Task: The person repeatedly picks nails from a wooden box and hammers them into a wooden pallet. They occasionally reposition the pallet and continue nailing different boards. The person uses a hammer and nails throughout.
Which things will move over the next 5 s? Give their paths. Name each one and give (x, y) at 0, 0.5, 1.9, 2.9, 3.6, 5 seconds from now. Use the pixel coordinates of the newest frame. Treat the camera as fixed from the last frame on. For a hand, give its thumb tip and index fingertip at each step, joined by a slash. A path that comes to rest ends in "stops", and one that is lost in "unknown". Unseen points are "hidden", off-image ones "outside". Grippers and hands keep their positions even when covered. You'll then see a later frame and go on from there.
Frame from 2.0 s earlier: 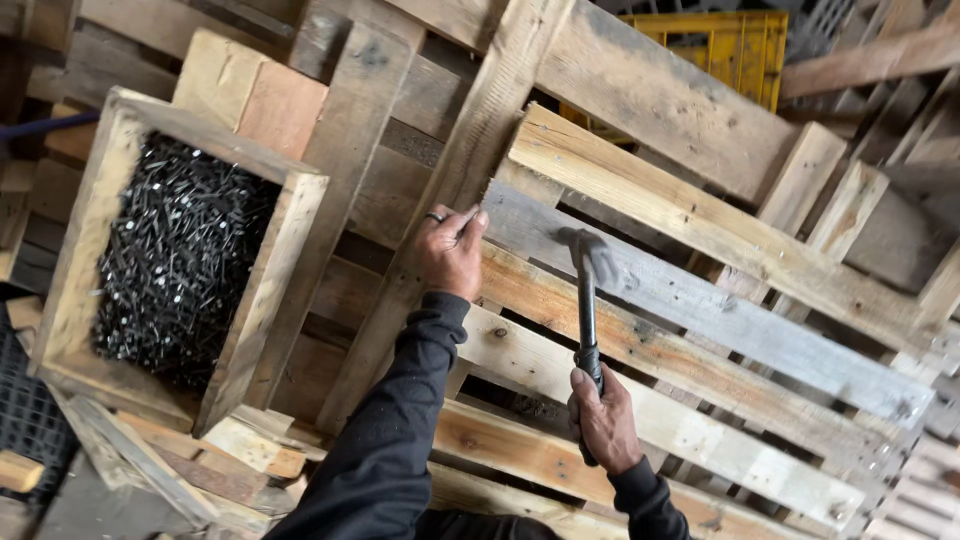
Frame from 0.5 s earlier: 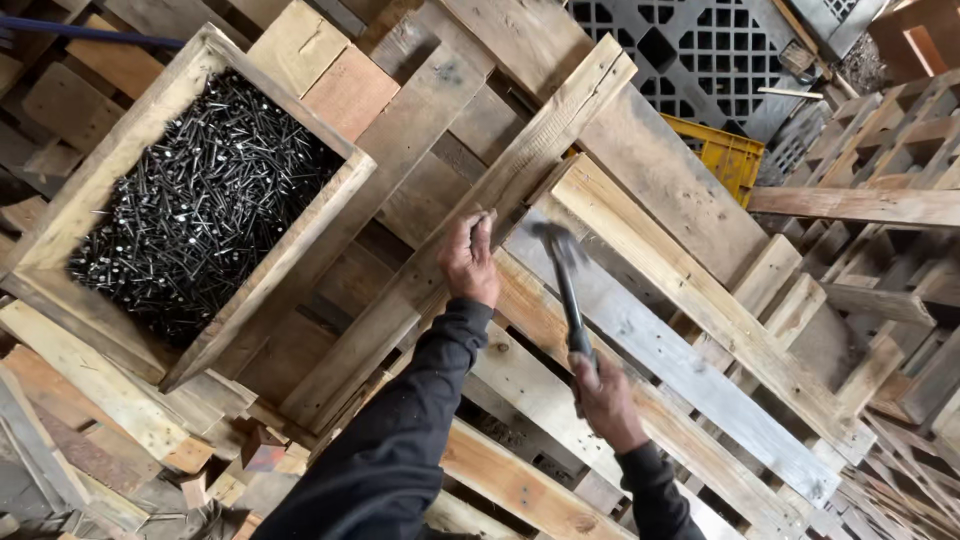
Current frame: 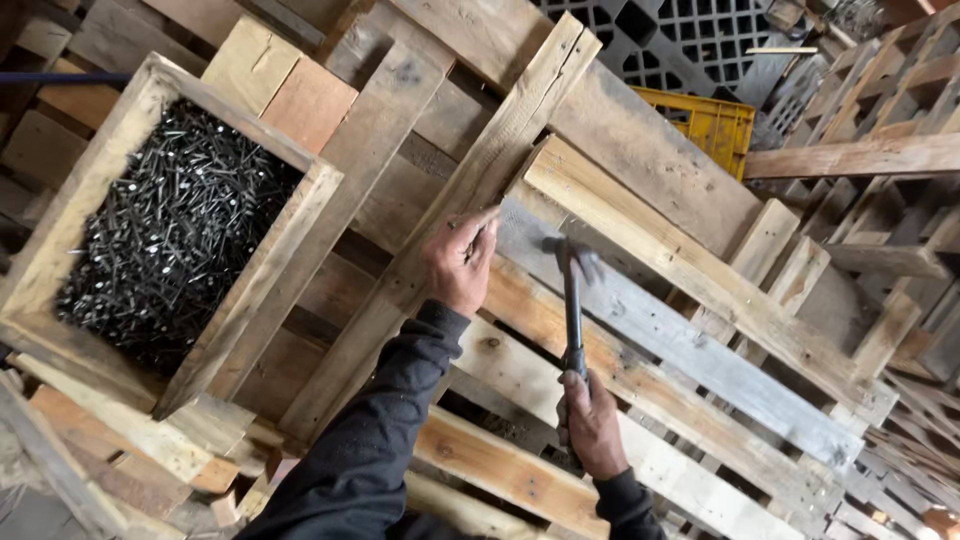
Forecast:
claw hammer with black grip: (573, 339) (570, 355) (544, 322) (629, 268) (538, 272) (538, 272)
left hand: (492, 222)/(491, 205) (503, 235)/(499, 226) (433, 220)/(406, 178) (378, 230)/(369, 211) (20, 310)/outside (13, 308)/outside
right hand: (571, 376)/(561, 384) (561, 390)/(557, 402) (568, 346)/(567, 363) (609, 318)/(623, 328) (93, 311)/(58, 289) (54, 261)/(71, 258)

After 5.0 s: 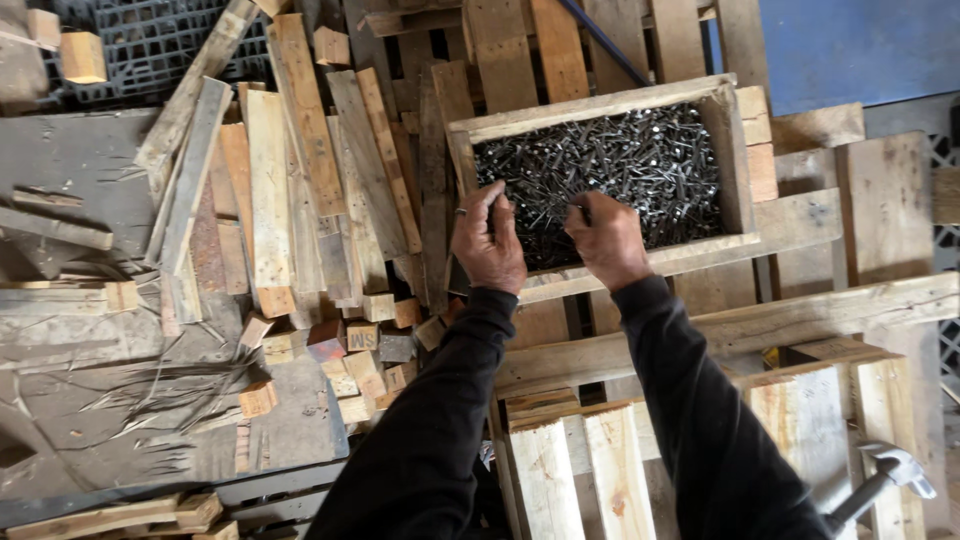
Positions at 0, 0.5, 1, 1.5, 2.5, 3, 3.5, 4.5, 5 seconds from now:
handful of dark nails: hidden (560, 201) (503, 224) (503, 253) (525, 246) (526, 244) (531, 230) (610, 402) outside
left hand: (502, 196)/(501, 183) (538, 168)/(570, 180) (476, 178)/(502, 188) (480, 215)/(504, 225) (511, 209)/(525, 229) (513, 211)/(525, 230) (514, 198)/(529, 212) (620, 367)/(622, 381) outside
right hand: (563, 196)/(567, 200) (570, 224)/(564, 207) (567, 223)/(570, 208) (556, 198)/(561, 205) (546, 204)/(567, 192) (586, 200)/(588, 200) (548, 204)/(562, 206) (657, 453)/(670, 435) outside

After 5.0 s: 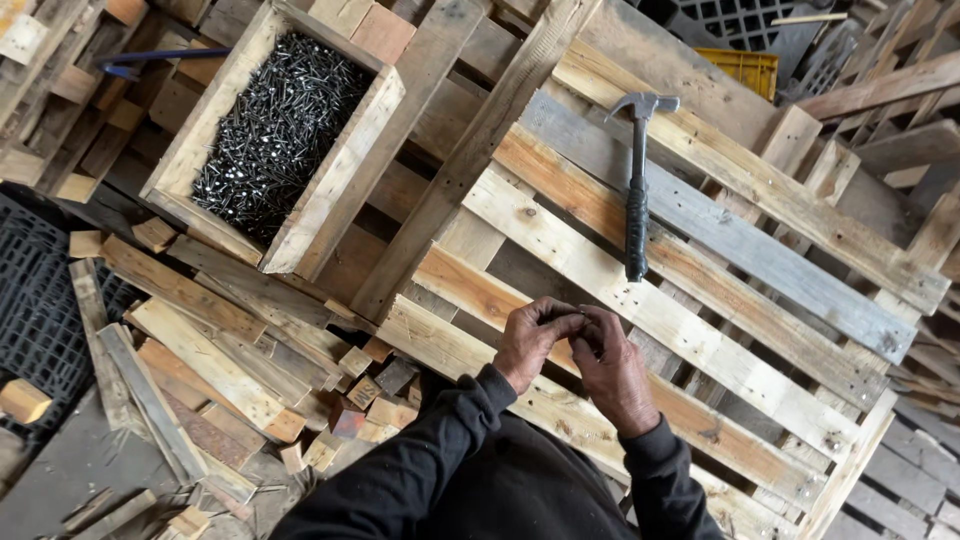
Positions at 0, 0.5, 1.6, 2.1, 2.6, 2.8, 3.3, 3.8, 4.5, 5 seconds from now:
claw hammer with black grip: (638, 183) (638, 183) (638, 183) (638, 183) (638, 183) (638, 183) (638, 183) (595, 234) (550, 218) (546, 227)
handful of dark nails: (561, 320) hidden (480, 151) (479, 167) (475, 160) (483, 154) (486, 166) (498, 160) (506, 165) hidden
orange-stained pallet board: (693, 274) (693, 274) (693, 274) (680, 274) (680, 261) (679, 253) (668, 252) stops
left hand: (576, 319)/(579, 315) (518, 181)/(514, 191) (498, 136)/(495, 143) (498, 153)/(496, 155) (491, 146)/(491, 146) (499, 141)/(499, 143) (497, 159)/(495, 154) (504, 160)/(502, 151) stops
right hand: (574, 338)/(588, 300) (563, 270)/(580, 244) (532, 232)/(564, 194) (529, 229)/(560, 194) (536, 239)/(562, 181) (538, 230)/(565, 177) (611, 224)/(655, 210) (576, 276)/(580, 274) (556, 248)/(549, 268) (547, 266)/(541, 287)

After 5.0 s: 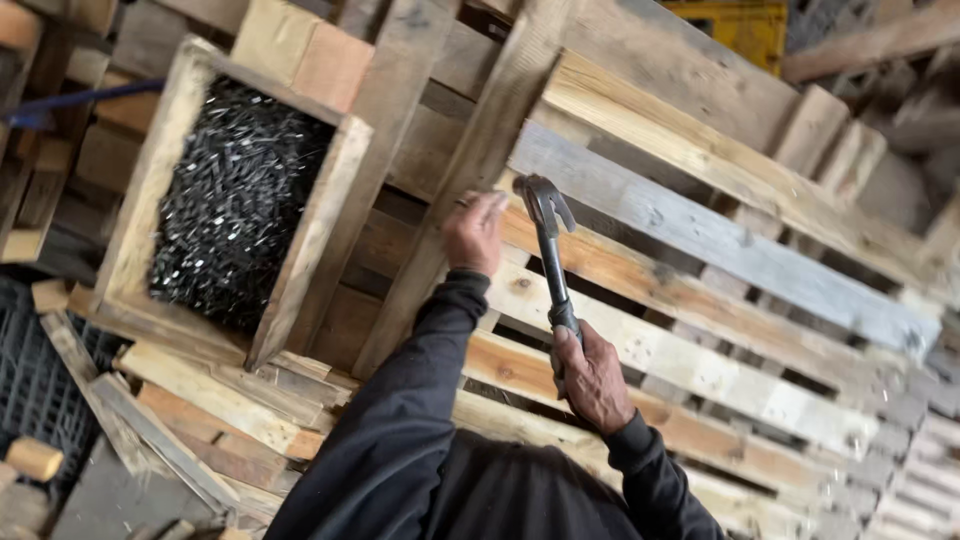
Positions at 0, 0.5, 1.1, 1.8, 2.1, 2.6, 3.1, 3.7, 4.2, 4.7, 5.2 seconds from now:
claw hammer with black grip: (555, 285) (553, 343) (571, 329) (558, 280) (857, 319) (891, 337) (587, 291) (568, 321) (569, 318) (554, 320) (543, 298)
handful of dark nails: hidden hidden hidden hidden (445, 214) hidden hidden (467, 256) (474, 237) (480, 222) (483, 227)
left hand: (497, 204)/(498, 194) (461, 248)/(453, 239) (486, 209)/(481, 208) (489, 202)/(474, 219) (457, 200)/(447, 195) (439, 195)/(440, 203) (438, 197)/(441, 202) (463, 222)/(473, 231) (478, 210)/(476, 224) (497, 209)/(493, 202) (501, 215)/(496, 205)
right hand: (560, 329)/(553, 344) (540, 383)/(532, 394) (568, 355)/(565, 373) (584, 308)/(579, 324) (833, 378)/(755, 325) (800, 367)/(721, 297) (584, 334)/(584, 333) (563, 345)/(562, 357) (563, 345)/(563, 362) (550, 348)/(551, 354) (553, 336)/(555, 348)

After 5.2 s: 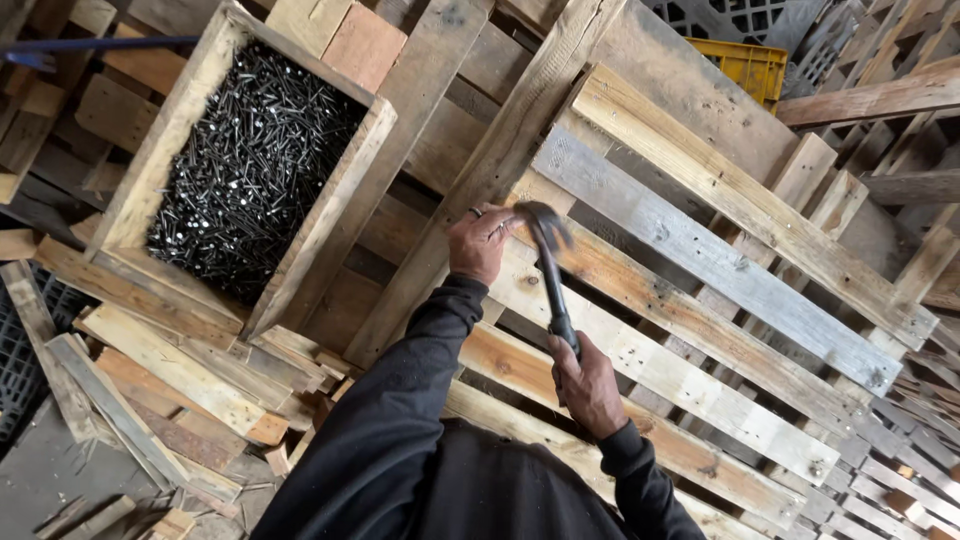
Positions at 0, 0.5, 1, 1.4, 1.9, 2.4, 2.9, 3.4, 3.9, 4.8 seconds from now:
claw hammer with black grip: (555, 300) (570, 291) (581, 289) (807, 343) (651, 322) (643, 305) (568, 312) (551, 359) (558, 363) (552, 342)
handful of dark nails: (498, 228) (457, 196) (454, 196) (451, 196) (447, 196) (451, 194) (455, 214) (456, 254) (461, 248) (480, 257)
left hand: (516, 218)/(514, 208) (461, 188)/(459, 190) (460, 189)/(457, 190) (459, 182)/(450, 181) (451, 187)/(449, 185) (462, 182)/(454, 187) (460, 191)/(453, 196) (474, 241)/(474, 246) (479, 242)/(478, 238) (494, 251)/(492, 242)
right hand: (557, 338)/(555, 351) (581, 314)/(584, 336) (588, 306)/(587, 328) (689, 328)/(669, 296) (618, 353)/(605, 327) (593, 330)/(589, 321) (564, 352)/(557, 367) (544, 388)/(545, 398) (552, 394)/(552, 398) (549, 377)/(550, 382)

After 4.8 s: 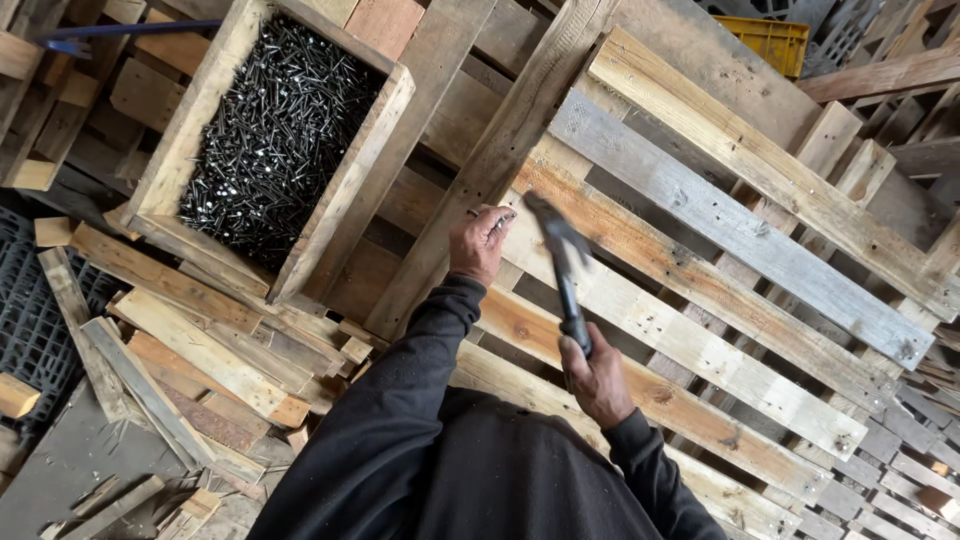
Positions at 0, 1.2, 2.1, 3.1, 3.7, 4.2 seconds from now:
claw hammer with black grip: (569, 305) (635, 283) (606, 271) (563, 289) (580, 297) (586, 298)
handful of dark nails: (497, 225) (468, 240) (446, 225) (441, 237) (451, 230) (483, 237)
left hand: (510, 219)/(508, 209) (487, 233)/(481, 224) (452, 213)/(449, 215) (428, 213)/(431, 215) (474, 220)/(475, 221) (497, 225)/(493, 217)
right hand: (566, 337)/(567, 345) (631, 344)/(607, 343) (609, 306)/(601, 321) (570, 314)/(567, 325) (582, 334)/(587, 345) (595, 339)/(589, 347)

